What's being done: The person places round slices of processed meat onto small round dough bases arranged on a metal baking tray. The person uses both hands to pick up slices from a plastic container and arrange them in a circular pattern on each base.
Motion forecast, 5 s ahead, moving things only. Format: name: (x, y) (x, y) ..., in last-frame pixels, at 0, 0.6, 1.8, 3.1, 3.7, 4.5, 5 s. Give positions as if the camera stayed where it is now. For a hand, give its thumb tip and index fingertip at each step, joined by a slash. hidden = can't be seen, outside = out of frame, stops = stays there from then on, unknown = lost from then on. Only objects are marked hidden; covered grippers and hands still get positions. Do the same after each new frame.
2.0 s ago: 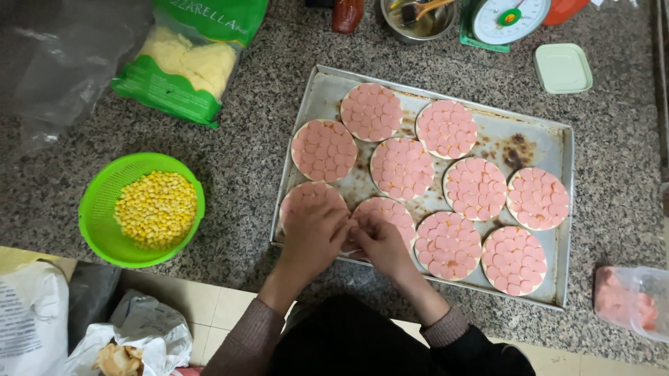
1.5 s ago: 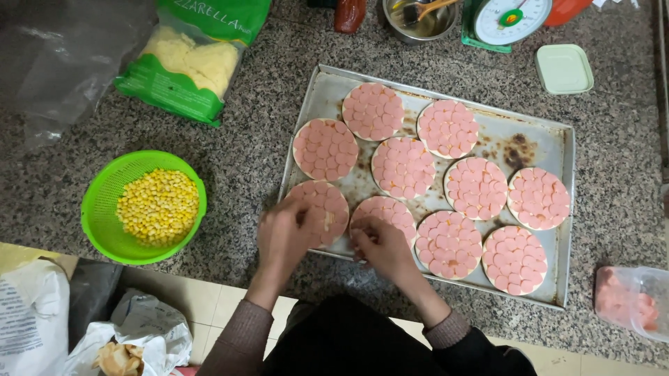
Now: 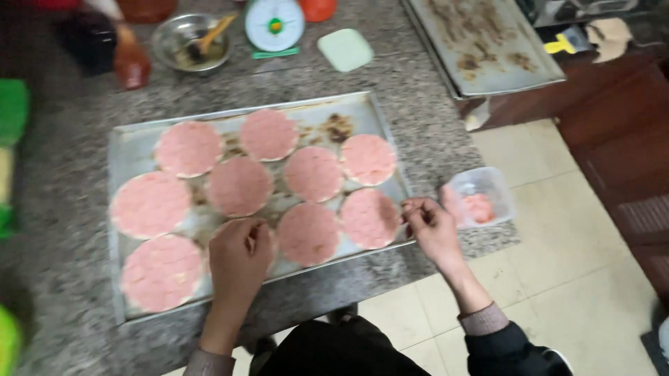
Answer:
left hand: (271, 227)/(271, 224) (404, 217)/(401, 210) (388, 233)/(384, 222) (175, 279)/(176, 286) (140, 284)/(135, 287) (381, 208)/(377, 209) (436, 154)/(429, 158)
right hand: (408, 209)/(403, 205) (466, 192)/(468, 200) (483, 182)/(481, 179) (263, 261)/(263, 259) (267, 259)/(267, 255) (521, 185)/(518, 185) (500, 193)/(503, 201)

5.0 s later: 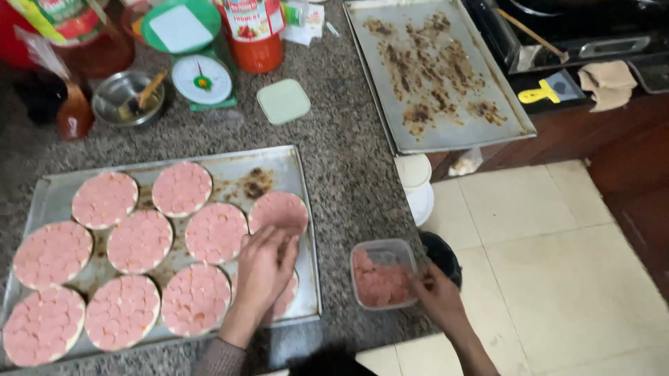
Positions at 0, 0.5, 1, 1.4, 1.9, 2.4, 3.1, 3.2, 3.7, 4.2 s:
pale green plastic lid: (283, 101) (283, 101) (284, 97) (346, 136) (374, 243) (378, 241) (381, 241) (381, 240) (392, 252) (353, 277)
clear plastic container of meat slices: (384, 275) (383, 250) (381, 251) (378, 238) (374, 248) (379, 246) (382, 244) (381, 244) (393, 257) (356, 282)
left hand: (296, 238)/(297, 239) (279, 124)/(278, 126) (283, 114)/(283, 112) (330, 120)/(328, 120) (361, 209)/(356, 207) (374, 209)/(368, 207) (402, 222)/(400, 205) (403, 220)/(395, 207) (371, 216)/(373, 219) (320, 246)/(322, 243)
right hand: (412, 275)/(419, 285) (408, 257)/(412, 266) (408, 257)/(412, 264) (428, 212)/(427, 202) (399, 240)/(403, 266) (406, 236)/(407, 255) (404, 230)/(405, 205) (405, 228)/(408, 210) (421, 221)/(412, 227) (370, 236)/(355, 230)

